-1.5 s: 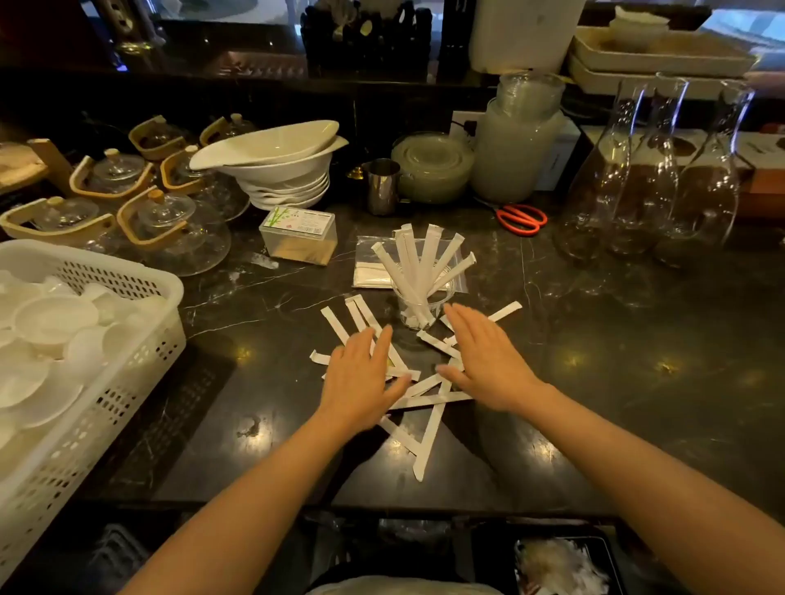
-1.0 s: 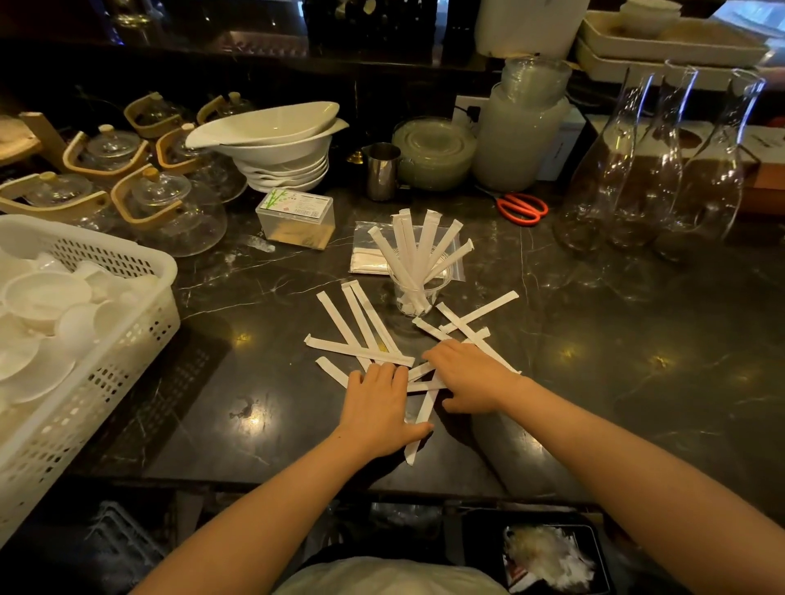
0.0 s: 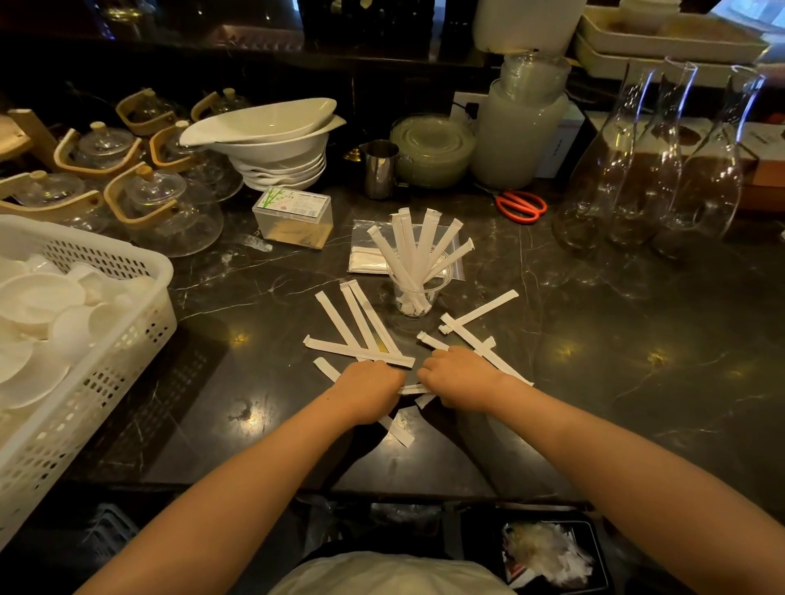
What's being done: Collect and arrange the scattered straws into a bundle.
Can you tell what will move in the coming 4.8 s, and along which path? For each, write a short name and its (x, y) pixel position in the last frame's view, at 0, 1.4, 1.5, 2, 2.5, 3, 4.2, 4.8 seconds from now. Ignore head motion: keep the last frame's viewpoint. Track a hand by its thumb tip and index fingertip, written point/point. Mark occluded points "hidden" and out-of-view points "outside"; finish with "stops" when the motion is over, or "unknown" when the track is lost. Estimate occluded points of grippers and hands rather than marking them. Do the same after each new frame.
bundle of white paper-wrapped straws: (415, 374) (452, 308) (454, 318) (447, 348) (426, 343) (422, 351) (424, 326) (334, 324)
left hand: (395, 386)/(388, 389) (469, 353)/(474, 320) (465, 358)/(471, 328) (462, 357)/(474, 363) (453, 328)/(459, 354) (447, 337)/(453, 362) (461, 343)/(456, 316) (359, 331)/(369, 312)
right hand: (436, 383)/(425, 374) (427, 324)/(425, 320) (429, 336)/(428, 330) (434, 349)/(444, 342) (482, 356)/(472, 285) (486, 357)/(479, 317) (438, 318)/(436, 312) (321, 333)/(332, 334)

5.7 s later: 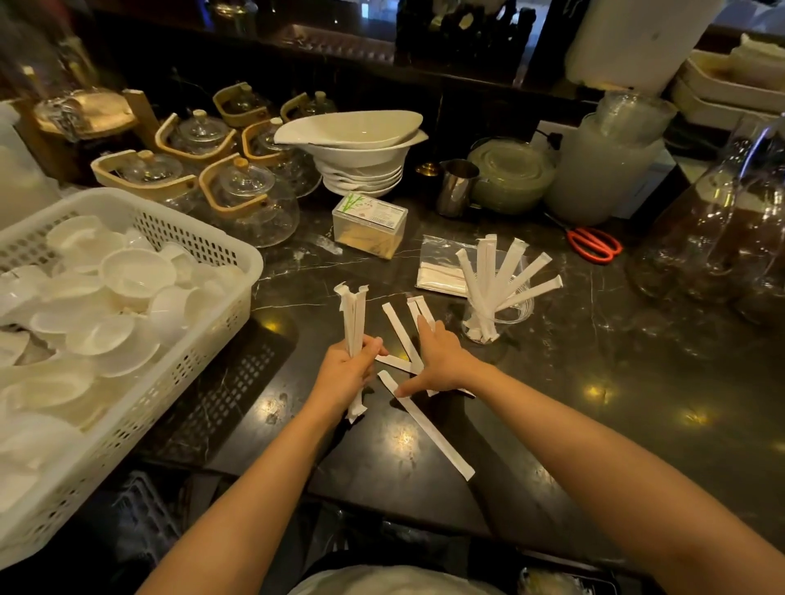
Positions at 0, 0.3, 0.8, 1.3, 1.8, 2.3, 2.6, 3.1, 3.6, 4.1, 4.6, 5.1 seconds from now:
bundle of white paper-wrapped straws: (355, 350) (350, 357) (348, 360) (346, 361) (393, 323) (423, 340) (427, 345) (417, 342) (417, 344) (487, 254) (511, 272) (500, 291)
left hand: (380, 338)/(387, 354) (375, 345)/(382, 362) (372, 348)/(379, 365) (374, 354)/(376, 365) (422, 349)/(418, 324) (440, 362)/(449, 337) (445, 365)/(454, 352) (435, 348)/(442, 332) (438, 351)/(446, 332) (503, 268)/(515, 249) (524, 281)/(528, 257) (523, 266)/(523, 227)
right hand: (391, 394)/(417, 316) (385, 400)/(416, 323) (401, 383)/(417, 348) (410, 371)/(416, 366) (395, 316)/(394, 305) (401, 352)/(405, 328) (402, 356)/(412, 338) (392, 334)/(404, 333) (388, 339)/(395, 333) (481, 202)/(478, 222) (509, 226)/(512, 228) (506, 254)/(512, 226)

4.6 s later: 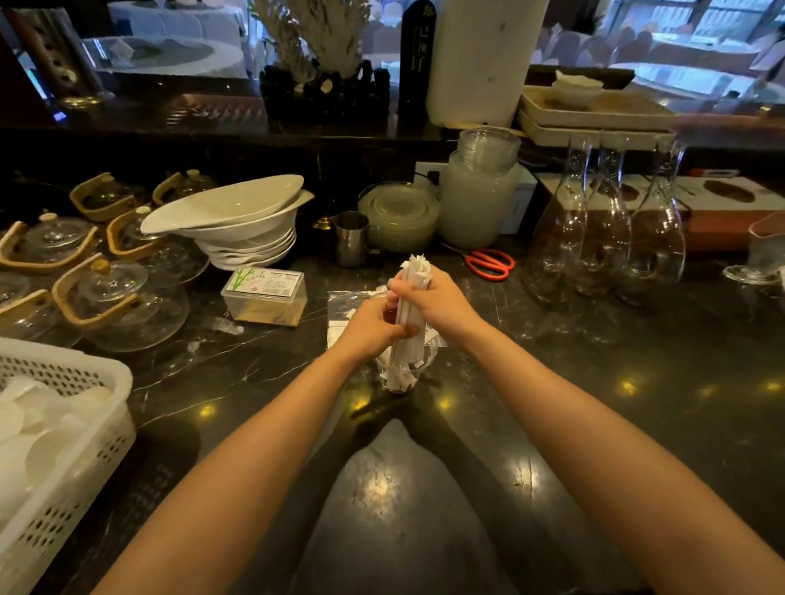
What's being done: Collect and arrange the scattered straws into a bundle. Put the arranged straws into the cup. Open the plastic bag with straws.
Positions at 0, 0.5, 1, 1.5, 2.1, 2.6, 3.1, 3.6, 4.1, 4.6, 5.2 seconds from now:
bundle of white paper-wrapped straws: (408, 319) (406, 337) (404, 333) (402, 336) (400, 329) stops
clear plastic zip bag: (380, 321) (380, 321) (380, 321) (380, 321) (380, 321) (387, 314) (385, 316) (391, 285) (401, 207) (402, 306) (397, 448)
second batch of white paper-wrapped straws: (354, 336) (354, 336) (354, 336) (354, 336) (354, 336) (348, 327) (348, 335) (387, 299) (401, 231) (407, 341) (401, 482)
left hand: (419, 328)/(420, 302) (415, 313)/(408, 275) (402, 293)/(408, 276) (382, 303)/(395, 279) (382, 253)/(376, 227) (356, 301)/(326, 292) (350, 320)/(337, 322) (349, 289)/(350, 292) (346, 203)/(349, 213) (335, 302)/(338, 317) (338, 444)/(337, 458)
right hand: (388, 281)/(391, 283) (396, 305)/(398, 276) (410, 294)/(403, 283) (422, 305)/(393, 290) (408, 253)/(415, 227) (408, 286)/(437, 284) (434, 313)/(430, 323) (424, 292)/(429, 296) (445, 205)/(454, 217) (453, 292)/(463, 305) (442, 439)/(453, 448)

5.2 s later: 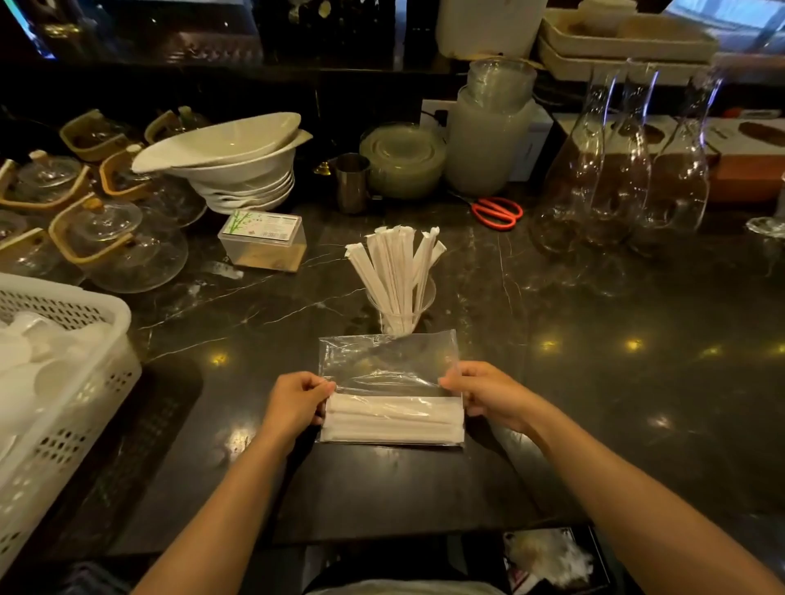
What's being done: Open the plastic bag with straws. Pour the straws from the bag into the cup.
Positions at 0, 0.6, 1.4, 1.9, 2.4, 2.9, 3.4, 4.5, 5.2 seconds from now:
clear plastic zip bag: (391, 389) (393, 389) (390, 385) (391, 380) (400, 380) (396, 381) (400, 380) (395, 360) (365, 293)
second batch of white paper-wrapped straws: (392, 418) (387, 422) (384, 421) (385, 413) (399, 403) (394, 401) (399, 403) (389, 379) (342, 307)
left hand: (333, 384)/(332, 397) (327, 383)/(319, 386) (434, 329)/(438, 369) (416, 315)/(433, 360) (409, 327)/(404, 351) (395, 328)/(382, 348) (390, 327)/(386, 353) (361, 328)/(347, 345) (344, 342)/(335, 394)
right hand: (435, 381)/(445, 388) (449, 387)/(462, 396) (390, 366)/(404, 372) (385, 348)/(409, 359) (393, 339)/(406, 348) (382, 339)/(399, 347) (376, 332)/(384, 347) (423, 349)/(404, 306) (355, 207)/(339, 220)

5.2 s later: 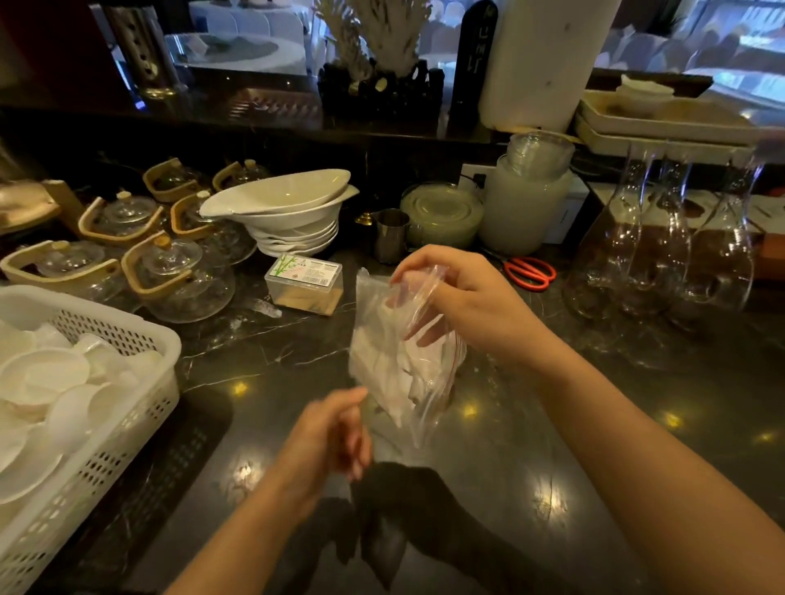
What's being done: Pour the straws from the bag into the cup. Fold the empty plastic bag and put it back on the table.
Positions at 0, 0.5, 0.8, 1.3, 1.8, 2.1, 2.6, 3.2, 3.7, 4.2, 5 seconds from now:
clear plastic zip bag: (402, 350) (387, 268) (412, 222) (454, 234) (458, 254) (461, 251) (468, 228) (454, 178) (445, 118) (432, 131) (424, 257)
second batch of white paper-wrapped straws: (383, 366) (347, 280) (385, 231) (431, 234) (442, 315) stops
left hand: (379, 396)/(365, 447) (354, 280)/(370, 267) (401, 240)/(402, 220) (443, 247)/(439, 207) (436, 256)/(439, 232) (441, 245)/(447, 230) (430, 208)/(446, 213) (416, 159)/(431, 163) (400, 106)/(416, 106) (400, 148)/(397, 137) (384, 272)/(378, 235)
right hand: (402, 271)/(387, 283) (448, 263)/(441, 220) (475, 252)/(474, 222) (468, 272)/(476, 242) (459, 280)/(475, 256) (464, 268)/(481, 249) (490, 230)/(494, 228) (487, 175)/(490, 176) (487, 146)/(492, 140) (460, 179)/(465, 168) (476, 258)/(472, 223)

